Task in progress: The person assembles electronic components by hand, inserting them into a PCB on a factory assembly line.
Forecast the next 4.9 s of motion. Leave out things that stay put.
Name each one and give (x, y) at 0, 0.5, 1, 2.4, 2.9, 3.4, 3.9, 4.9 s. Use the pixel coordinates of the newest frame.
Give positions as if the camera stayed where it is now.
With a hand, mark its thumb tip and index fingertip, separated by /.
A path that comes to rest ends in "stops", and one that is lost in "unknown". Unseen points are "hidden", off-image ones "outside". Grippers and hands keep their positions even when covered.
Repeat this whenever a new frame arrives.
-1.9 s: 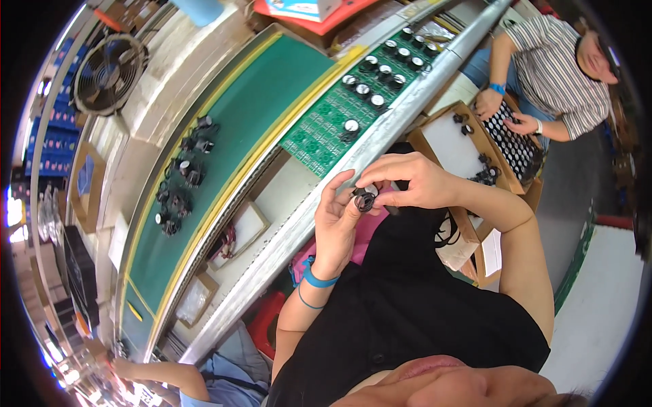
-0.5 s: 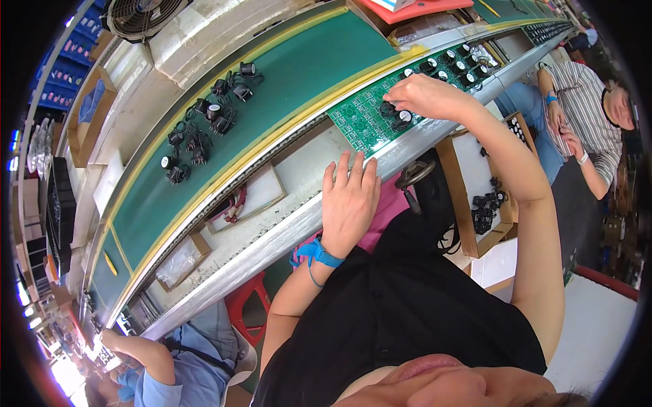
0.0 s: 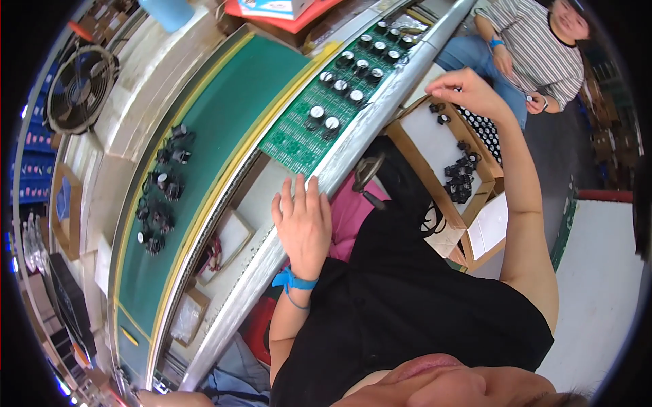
black wired component with white top: (443, 119) (443, 118) (433, 105) (315, 98) (316, 98) (313, 96) (309, 100) (309, 100)
black wired component with white top: hidden hidden hidden hidden hidden hidden (452, 128) (365, 208)
right hand: (436, 93)/(426, 89) (446, 126)/(438, 120) (435, 111)/(430, 95) (318, 97)/(317, 87) (318, 96)/(315, 88) (309, 99)/(301, 85) (454, 127)/(448, 119) (365, 197)/(358, 192)

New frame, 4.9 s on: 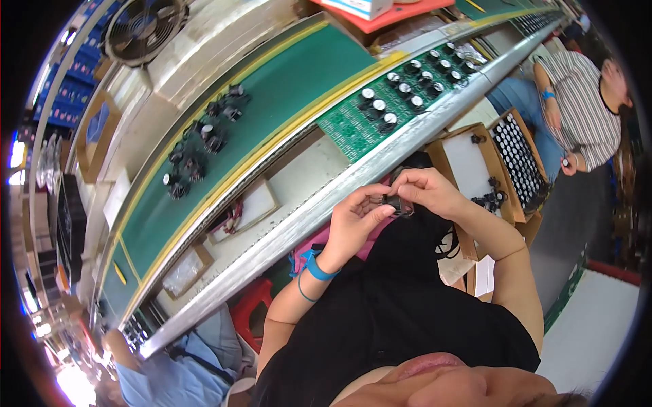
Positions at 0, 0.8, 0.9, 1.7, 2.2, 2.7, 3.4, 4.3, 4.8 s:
black wired component with white top: (397, 206) (359, 143) stops
black wired component with white top: hidden hidden hidden hidden hidden hidden hidden (477, 143) (460, 148)
left hand: (391, 210)/(387, 186) (354, 195)/(349, 185) (355, 196)/(350, 185) (352, 195)/(349, 187) (349, 192)/(347, 184) (362, 188)/(357, 182) (359, 187)/(354, 183) (346, 200)/(347, 192) (349, 194)/(346, 193)
right hand: (396, 199)/(391, 193) (374, 146)/(364, 130) (374, 146)/(364, 131) (375, 148)/(362, 134) (376, 146)/(361, 133) (501, 109)/(497, 102) (473, 137)/(472, 124) (475, 147)/(481, 141) (473, 135)/(469, 126)

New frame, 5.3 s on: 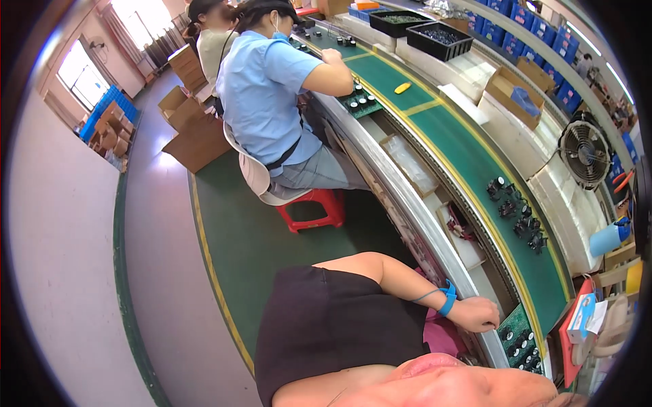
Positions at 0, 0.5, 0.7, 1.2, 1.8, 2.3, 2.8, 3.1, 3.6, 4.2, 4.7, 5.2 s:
black wired component with white top: (473, 382) (489, 341) (490, 339) (485, 346) (483, 350) (480, 349) (479, 353) (481, 348) (479, 351) (481, 346) (510, 330) (509, 330)
left hand: (490, 331)/(491, 329) (492, 345)/(499, 339) (492, 333)/(495, 333) (487, 338)/(481, 343) (487, 341)/(474, 345) (489, 341)/(474, 348) (486, 343)/(471, 350) (488, 336)/(473, 346) (484, 337)/(471, 347) (479, 336)/(472, 340) (472, 328)/(482, 327) (471, 331)/(481, 330)
right hand: (505, 380)/(511, 377) (478, 356)/(485, 358) (479, 346)/(487, 345) (478, 346)/(490, 343) (479, 350)/(490, 344) (477, 353)/(488, 348) (477, 354)/(486, 348) (471, 354)/(480, 349) (477, 352)/(486, 346) (480, 356)/(491, 341) (507, 337)/(514, 327) (507, 338)/(513, 329)

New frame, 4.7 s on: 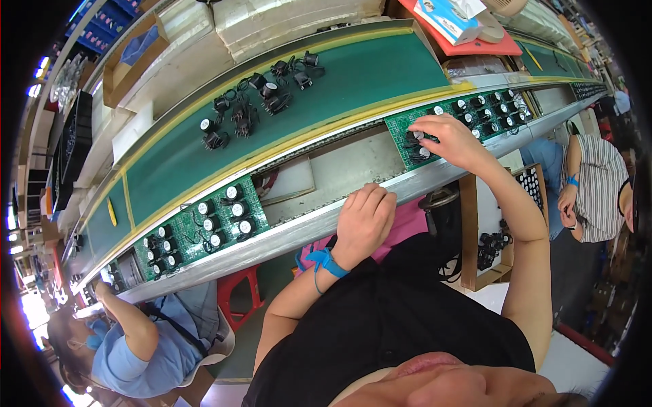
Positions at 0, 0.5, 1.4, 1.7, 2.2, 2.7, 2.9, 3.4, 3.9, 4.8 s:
black wired component with white top: hidden hidden (492, 194) (492, 194) (492, 194) (490, 188) (497, 189) (420, 218) (416, 218) (418, 118)
left hand: (390, 204)/(394, 195) (393, 205)/(397, 197) (392, 205)/(396, 196) (393, 205)/(397, 196) (386, 207)/(393, 199) (382, 205)/(389, 197) (381, 205)/(388, 198) (418, 232)/(420, 202) (412, 223)/(412, 194) (386, 205)/(390, 188)
right hand: (423, 143)/(413, 128) (423, 143)/(415, 130) (421, 136)/(411, 126) (422, 142)/(412, 131) (511, 173)/(508, 166) (487, 193)/(488, 189) (492, 189)/(494, 183) (431, 226)/(428, 211) (431, 230)/(421, 210) (423, 124)/(415, 110)

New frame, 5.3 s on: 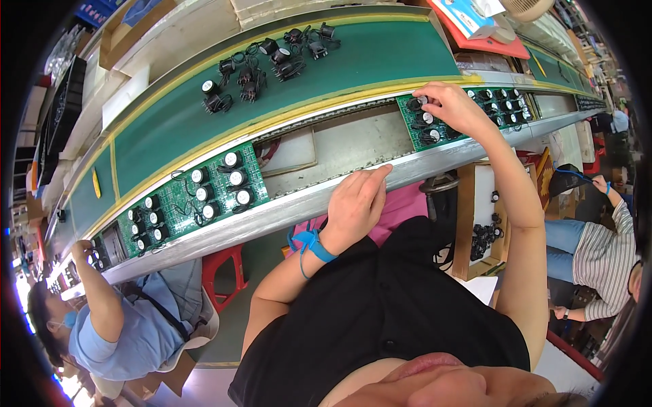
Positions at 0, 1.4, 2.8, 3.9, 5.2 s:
black wired component with white top: (419, 102) (462, 100) hidden hidden hidden
black wired component with white top: (495, 196) hidden hidden (500, 194) (460, 125)
green circuit board: (440, 115) (487, 114) (521, 104) stops
green circuit board: (212, 188) (212, 188) (412, 119) (474, 107) (474, 107)
green circuit board: (144, 225) (144, 225) (285, 157) (391, 122) (391, 122)
left hand: (382, 184)/(388, 165) (283, 200)/(260, 196) (238, 212)/(228, 198) (299, 181)/(297, 160) (357, 181)/(360, 164)
right hand: (426, 108)/(417, 94) (470, 124)/(463, 112) (489, 142)/(490, 133) (496, 192)/(500, 186) (458, 126)/(460, 116)

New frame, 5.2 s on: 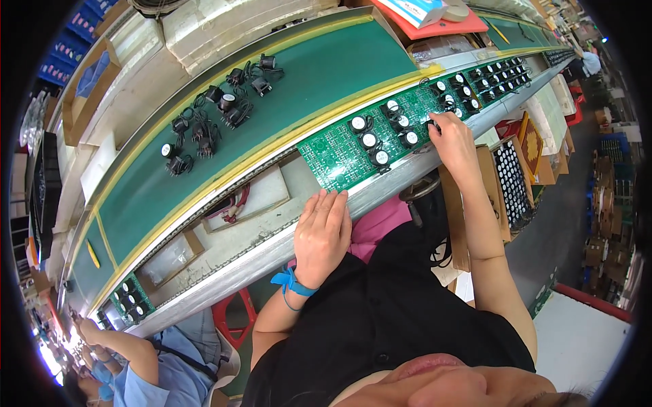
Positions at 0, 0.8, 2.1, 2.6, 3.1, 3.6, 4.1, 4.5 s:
black wired component with white top: hidden hidden (482, 178) (441, 112) (424, 111) stops
right hand: (432, 125)/(432, 114) (431, 133)/(431, 118) (476, 180)/(480, 173) (444, 119)/(436, 105) (435, 114)/(424, 102) (435, 110)/(424, 104) (438, 111)/(427, 106) (435, 112)/(421, 106)

